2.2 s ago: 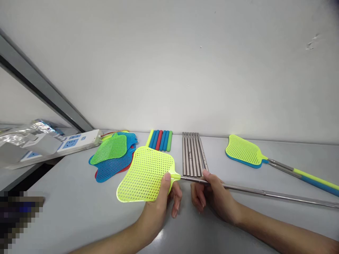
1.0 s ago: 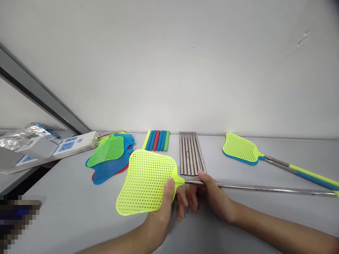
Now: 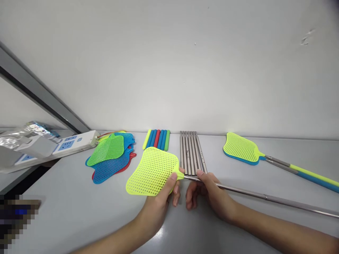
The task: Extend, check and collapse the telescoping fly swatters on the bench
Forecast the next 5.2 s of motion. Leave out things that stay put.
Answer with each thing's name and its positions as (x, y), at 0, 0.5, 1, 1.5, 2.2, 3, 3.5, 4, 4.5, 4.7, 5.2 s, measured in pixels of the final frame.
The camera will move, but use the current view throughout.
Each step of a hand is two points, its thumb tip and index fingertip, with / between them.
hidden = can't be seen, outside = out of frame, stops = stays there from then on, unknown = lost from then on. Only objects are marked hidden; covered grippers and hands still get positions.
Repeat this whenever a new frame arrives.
neon yellow telescoping fly swatter: (228, 188) (226, 184) (222, 180) (224, 186) (224, 189) (224, 184) (224, 185) (224, 194) (222, 192) (221, 192) (218, 191)
left hand: (177, 173)/(182, 169) (170, 171)/(178, 170) (168, 172)/(178, 170) (171, 175)/(183, 173) (174, 181)/(185, 178) (172, 178)/(186, 179) (171, 175)/(182, 180) (185, 183)/(190, 193) (188, 186)/(194, 189) (189, 186)/(194, 190) (188, 187)/(193, 195)
right hand: (199, 167)/(187, 203) (201, 168)/(206, 194) (210, 167)/(215, 194) (208, 172)/(215, 199) (203, 175)/(211, 202) (201, 169)/(202, 199) (203, 167)/(198, 199) (190, 174)/(193, 199) (190, 176)/(193, 201) (190, 177)/(191, 201) (193, 177)/(185, 197)

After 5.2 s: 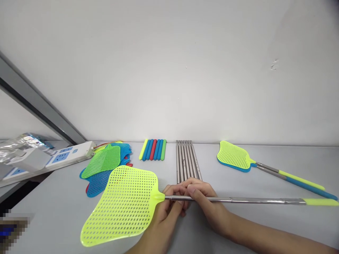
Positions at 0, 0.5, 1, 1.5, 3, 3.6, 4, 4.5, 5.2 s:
neon yellow telescoping fly swatter: (212, 199) (216, 198) (203, 190) (188, 182) (183, 212) (185, 219) (184, 204) (171, 180) (179, 197)
left hand: (184, 196)/(189, 205) (171, 187)/(185, 201) (151, 171)/(165, 182) (134, 166)/(150, 179) (186, 199)/outside (189, 204)/outside (200, 215)/outside (158, 192)/(157, 199) (172, 201)/(160, 208)
right hand: (188, 186)/(181, 207) (185, 184)/(186, 211) (197, 181)/(200, 209) (206, 172)/(203, 198) (187, 202)/(206, 244) (187, 208)/(205, 233) (184, 188)/(200, 226) (195, 182)/(214, 224) (196, 201)/(198, 217)

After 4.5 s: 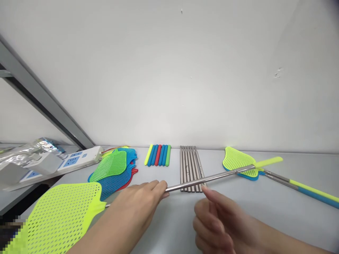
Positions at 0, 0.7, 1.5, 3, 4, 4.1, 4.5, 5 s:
neon yellow telescoping fly swatter: (177, 187) (185, 205) (193, 216) (196, 188) (194, 193) (195, 194) (194, 202) (197, 210)
left hand: (165, 200)/(164, 207) (178, 210)/(166, 216) (188, 218)/(182, 227) (170, 194)/(159, 203) (168, 198)/(160, 208) (169, 199)/(162, 207) (170, 207)/(165, 214) (177, 216)/(171, 222)
right hand: (202, 191)/(223, 236) (203, 210)/(205, 228) (201, 215)/(213, 232) (216, 191)/(219, 195) (213, 186)/(227, 200) (214, 189)/(228, 201) (209, 197)/(225, 208) (208, 206)/(221, 217)

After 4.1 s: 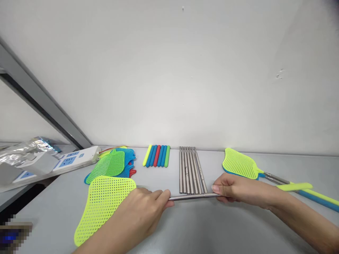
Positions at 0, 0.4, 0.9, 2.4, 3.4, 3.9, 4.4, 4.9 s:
neon yellow telescoping fly swatter: (194, 196) (193, 204) (195, 213) (213, 202) (223, 191) (225, 189) (221, 196) (217, 200)
left hand: (168, 201)/(160, 209) (168, 209)/(163, 217) (175, 218)/(169, 225) (174, 205)/(167, 211) (173, 204)/(167, 212) (177, 204)/(168, 211) (176, 209)/(165, 218) (173, 210)/(164, 218)
right hand: (213, 191)/(228, 204) (208, 199)/(225, 211) (207, 208)/(220, 220) (210, 202)/(228, 213) (223, 194)/(236, 201) (228, 192)/(241, 197) (222, 196)/(234, 209) (216, 200)/(228, 214)

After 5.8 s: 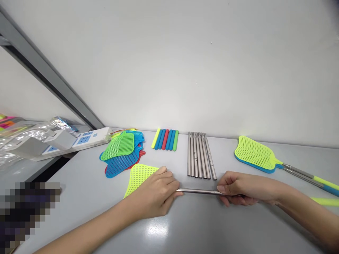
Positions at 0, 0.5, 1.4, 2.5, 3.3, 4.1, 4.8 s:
neon yellow telescoping fly swatter: (224, 193) (224, 192) (226, 187) (228, 200) (223, 178) (223, 184) (220, 192)
left hand: (181, 193)/(172, 198) (183, 192)/(173, 198) (182, 194)/(172, 203) (187, 204)/(178, 213) (184, 186)/(170, 193) (181, 190)/(172, 197) (181, 194)/(173, 201)

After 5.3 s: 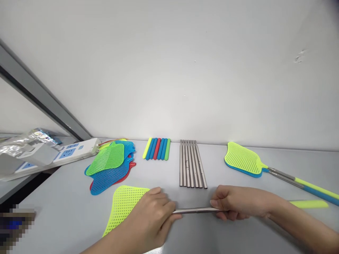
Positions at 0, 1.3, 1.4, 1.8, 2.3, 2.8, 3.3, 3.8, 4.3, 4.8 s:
neon yellow telescoping fly swatter: (215, 210) (220, 190) (220, 189) (219, 191) (218, 200) (215, 207) (217, 208) (218, 204) stops
left hand: (177, 213)/(169, 223) (177, 213)/(172, 212) (176, 209)/(171, 211) (178, 206)/(169, 215) (178, 214)/(171, 226) (176, 216)/(172, 226) (177, 215)/(172, 223) (177, 213)/(172, 221) (178, 211)/(175, 217) (180, 210)/(177, 215)
right hand: (213, 204)/(225, 221) (222, 192)/(237, 197) (222, 190)/(238, 195) (222, 191)/(238, 194) (219, 197)/(232, 210) (213, 203)/(228, 219) (208, 203)/(224, 226) (212, 213)/(221, 218) (210, 210)/(206, 207) (210, 211)/(195, 188)

